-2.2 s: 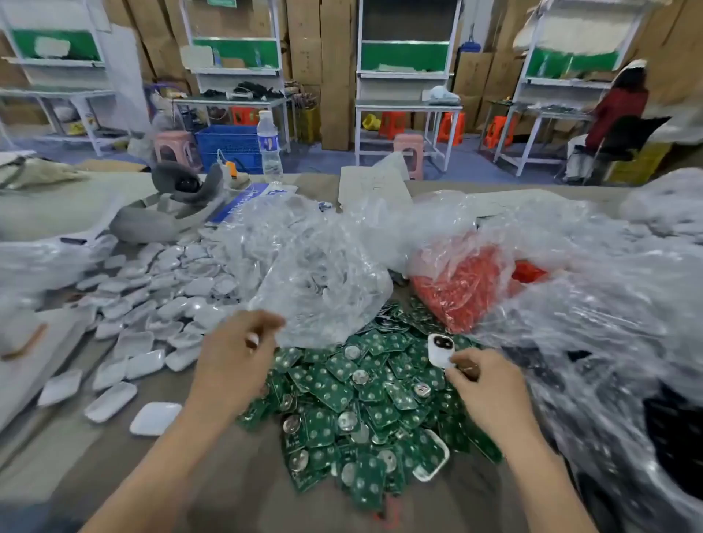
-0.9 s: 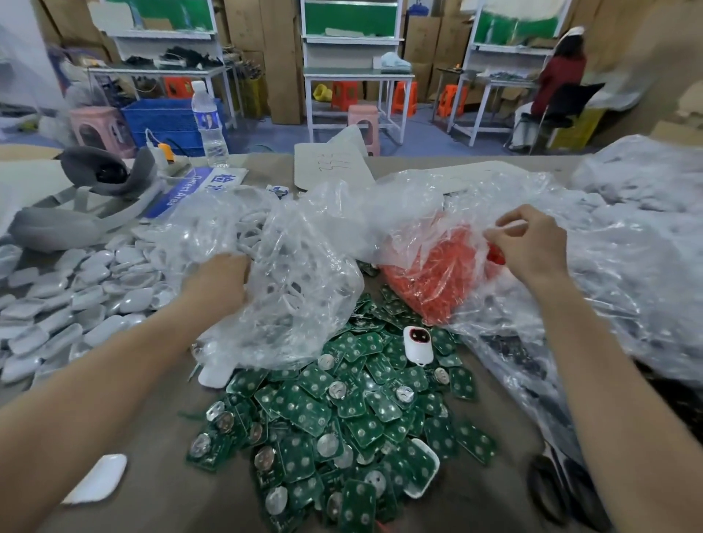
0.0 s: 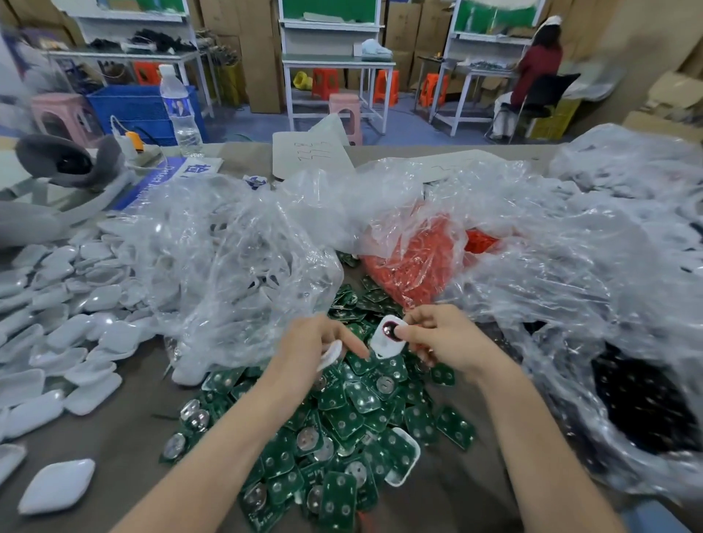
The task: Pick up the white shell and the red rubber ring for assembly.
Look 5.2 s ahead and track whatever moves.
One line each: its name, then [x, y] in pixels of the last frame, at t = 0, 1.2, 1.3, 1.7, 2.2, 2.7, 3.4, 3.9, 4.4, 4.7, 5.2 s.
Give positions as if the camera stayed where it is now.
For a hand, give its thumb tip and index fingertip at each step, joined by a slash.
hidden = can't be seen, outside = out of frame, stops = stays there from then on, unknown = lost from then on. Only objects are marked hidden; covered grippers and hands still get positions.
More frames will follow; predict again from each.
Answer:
assembled white device with black and red face: [387, 336] [379, 321] [380, 322] [421, 335] [431, 337] [443, 339] stops
white shell with two holes: [331, 354] [364, 368] [364, 369] [359, 360] [354, 350] [336, 334] [337, 335] [350, 342] [360, 337] stops
red rubber ring: hidden hidden hidden hidden [410, 329] [362, 320] [381, 316] [363, 330] [373, 330] stops
left hand: [333, 334]/[370, 350] [378, 329]/[376, 347] [381, 329]/[378, 349] [390, 335]/[398, 345] [366, 320]/[380, 333] [360, 328]/[363, 329] [339, 309]/[363, 301] [347, 333]/[352, 287] [363, 338]/[380, 315] stops
right hand: [396, 332]/[398, 332] [381, 316]/[386, 329] [386, 316]/[390, 330] [421, 325]/[425, 345] [414, 347]/[400, 325] [365, 325]/[365, 315] [377, 327]/[378, 307] [356, 333]/[362, 321] [369, 336]/[371, 320] stops

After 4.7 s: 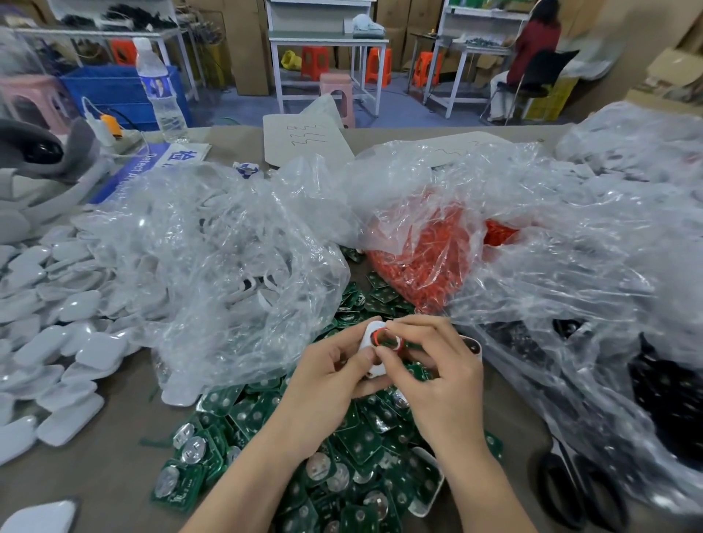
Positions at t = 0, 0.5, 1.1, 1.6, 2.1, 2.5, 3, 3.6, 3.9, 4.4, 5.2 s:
white shell with two holes: [373, 348] [376, 351] [374, 353] [382, 360] [396, 364] [393, 377] [401, 368] [407, 366] [400, 361] [393, 368] [389, 361]
red rubber ring: [387, 340] [385, 341] [383, 342] [385, 348] [397, 351] [398, 363] [404, 356] [407, 351] [399, 346] [398, 351] [389, 343]
left hand: [377, 347]/[398, 325] [373, 349]/[399, 327] [374, 344]/[390, 339] [377, 346]/[395, 346] [399, 353]/[416, 355] [397, 364]/[424, 367] [398, 355]/[421, 351] [395, 351]/[416, 347] [387, 352]/[405, 350] [381, 348]/[406, 350] [373, 342]/[402, 341]
right hand: [382, 347]/[385, 326] [381, 350]/[382, 331] [373, 354]/[377, 330] [394, 356]/[384, 338] [418, 357]/[398, 331] [412, 362]/[377, 342] [423, 359]/[393, 330] [422, 350]/[407, 325] [405, 344]/[405, 330] [394, 361]/[393, 333] [385, 354]/[388, 327]

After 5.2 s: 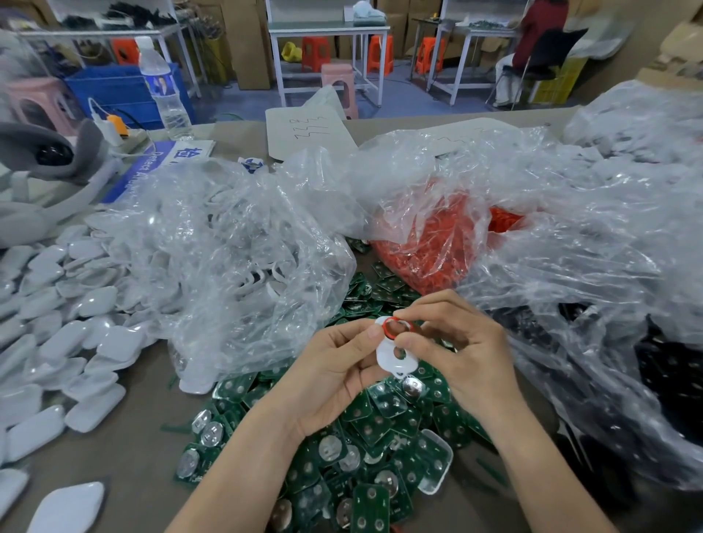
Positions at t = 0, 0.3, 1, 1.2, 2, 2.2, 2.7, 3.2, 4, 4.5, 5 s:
white shell with two holes: [395, 346] [395, 349] [399, 351] [396, 352] [400, 352] [400, 352] [402, 353] [400, 356] [407, 362] [401, 350] [394, 354]
red rubber ring: [395, 329] [397, 332] [406, 337] [405, 336] [404, 337] [406, 339] [405, 340] [397, 341] [405, 349] [401, 340] [397, 349]
left hand: [380, 328]/[408, 327] [380, 331]/[407, 332] [394, 337]/[403, 349] [395, 338]/[403, 348] [397, 346]/[416, 334] [398, 346]/[417, 337] [397, 349]/[416, 337] [392, 347]/[414, 341] [402, 352]/[418, 344] [400, 339]/[407, 344] [393, 336]/[393, 356]
right hand: [392, 339]/[394, 313] [392, 341]/[393, 322] [400, 346]/[396, 322] [399, 345]/[397, 326] [404, 345]/[395, 329] [407, 344]/[403, 329] [406, 348]/[400, 333] [399, 348]/[395, 330] [418, 349]/[413, 344] [401, 334]/[398, 336] [429, 340]/[427, 327]

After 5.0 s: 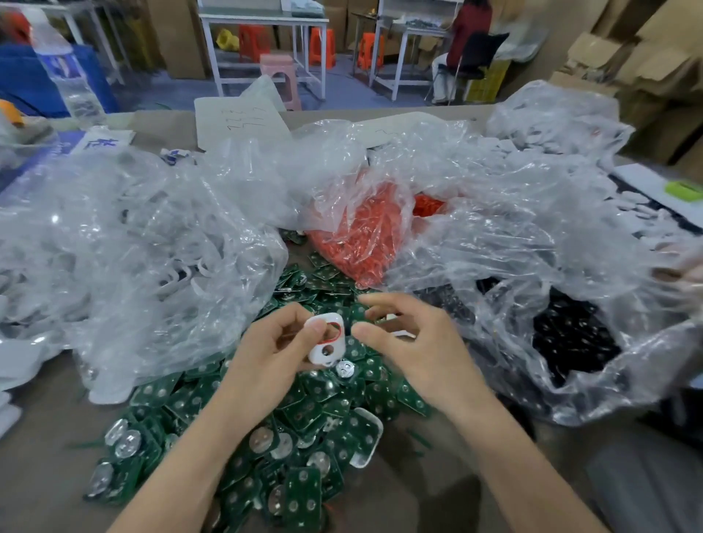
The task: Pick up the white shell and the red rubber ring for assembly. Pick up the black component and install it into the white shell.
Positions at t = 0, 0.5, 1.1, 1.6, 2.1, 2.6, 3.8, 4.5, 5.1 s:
white shell with two holes: [325, 339] [307, 337] [312, 321] [314, 321] [332, 331] [334, 335] [327, 325] [328, 323] [333, 328]
red rubber ring: [327, 333] [311, 329] [320, 316] [318, 311] [337, 325] hidden [330, 316] [330, 313] [334, 321]
black oval component: hidden hidden hidden [558, 295] [368, 332] [347, 326] [356, 312] [368, 313] [343, 320]
left hand: [322, 321]/[325, 341] [304, 309]/[324, 331] [315, 327]/[329, 298] [301, 316]/[324, 296] [342, 343]/[343, 303] [338, 333]/[344, 304] [314, 321]/[336, 304] [319, 324]/[334, 298] [323, 325]/[343, 305]
right hand: [356, 321]/[355, 309] [541, 345]/[540, 341] [523, 331]/[531, 318] [555, 298]/[557, 283] [371, 339]/[366, 325] [344, 328]/[342, 313] [349, 315]/[347, 299] [378, 307]/[386, 305] [343, 324]/[342, 310]

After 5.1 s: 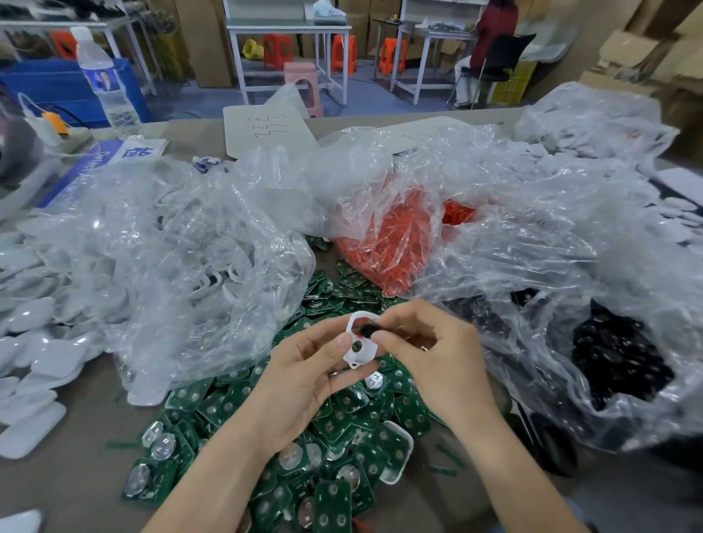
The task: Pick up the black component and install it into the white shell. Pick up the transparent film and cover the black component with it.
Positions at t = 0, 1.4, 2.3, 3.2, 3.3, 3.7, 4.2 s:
white shell with two holes: [360, 339] [358, 346] [348, 351] [335, 336] [335, 336] [330, 336] [328, 335]
red rubber ring: [361, 332] hidden [350, 341] [334, 329] [335, 329] [328, 326] [325, 324]
black oval component: [370, 331] [355, 333] [345, 339] [328, 328] [329, 329] [324, 326] [323, 323]
left hand: [351, 336]/[370, 315] [351, 341]/[364, 337] [344, 342]/[365, 329] [323, 340]/[346, 307] [324, 334]/[346, 306] [322, 324]/[339, 307] [321, 323]/[338, 310]
right hand: [371, 335]/[370, 321] [353, 331]/[358, 322] [372, 293]/[364, 288] [445, 225]/[440, 216] [453, 223]/[441, 210] [440, 197]/[436, 200] [552, 167]/[547, 167]

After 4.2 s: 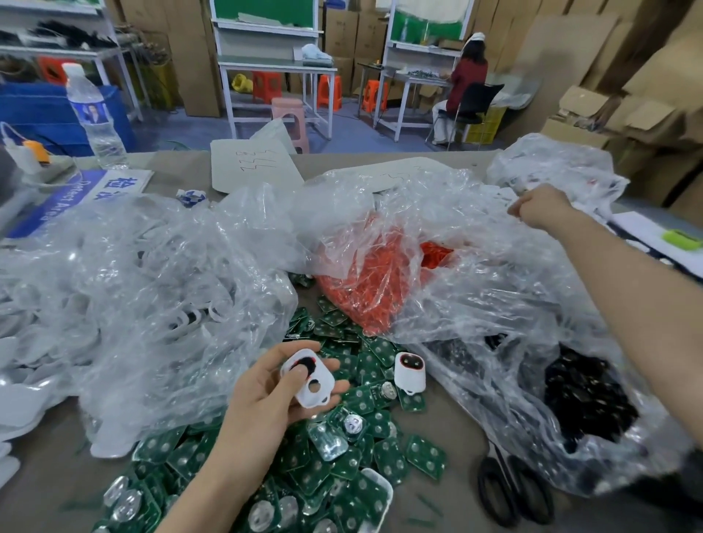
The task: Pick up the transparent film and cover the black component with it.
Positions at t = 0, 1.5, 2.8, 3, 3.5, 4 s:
white shell with two holes: [309, 378] [295, 366] [311, 378] [314, 381] [304, 373] [287, 363]
black oval component: [304, 366] [285, 366] [300, 376] [303, 379] [294, 373] [275, 361]
small white button: hidden [439, 154] [325, 379] [323, 379] [313, 369] [298, 359]
left hand: [302, 366]/[319, 352] [285, 360]/[291, 357] [304, 374]/[327, 363] [308, 376]/[332, 366] [309, 373]/[323, 359] [289, 357]/[300, 345]
right hand: [520, 213]/[516, 212] [435, 157]/[428, 145] [321, 378]/[329, 380] [321, 380]/[336, 361] [314, 365]/[319, 350] [330, 237]/[312, 244]

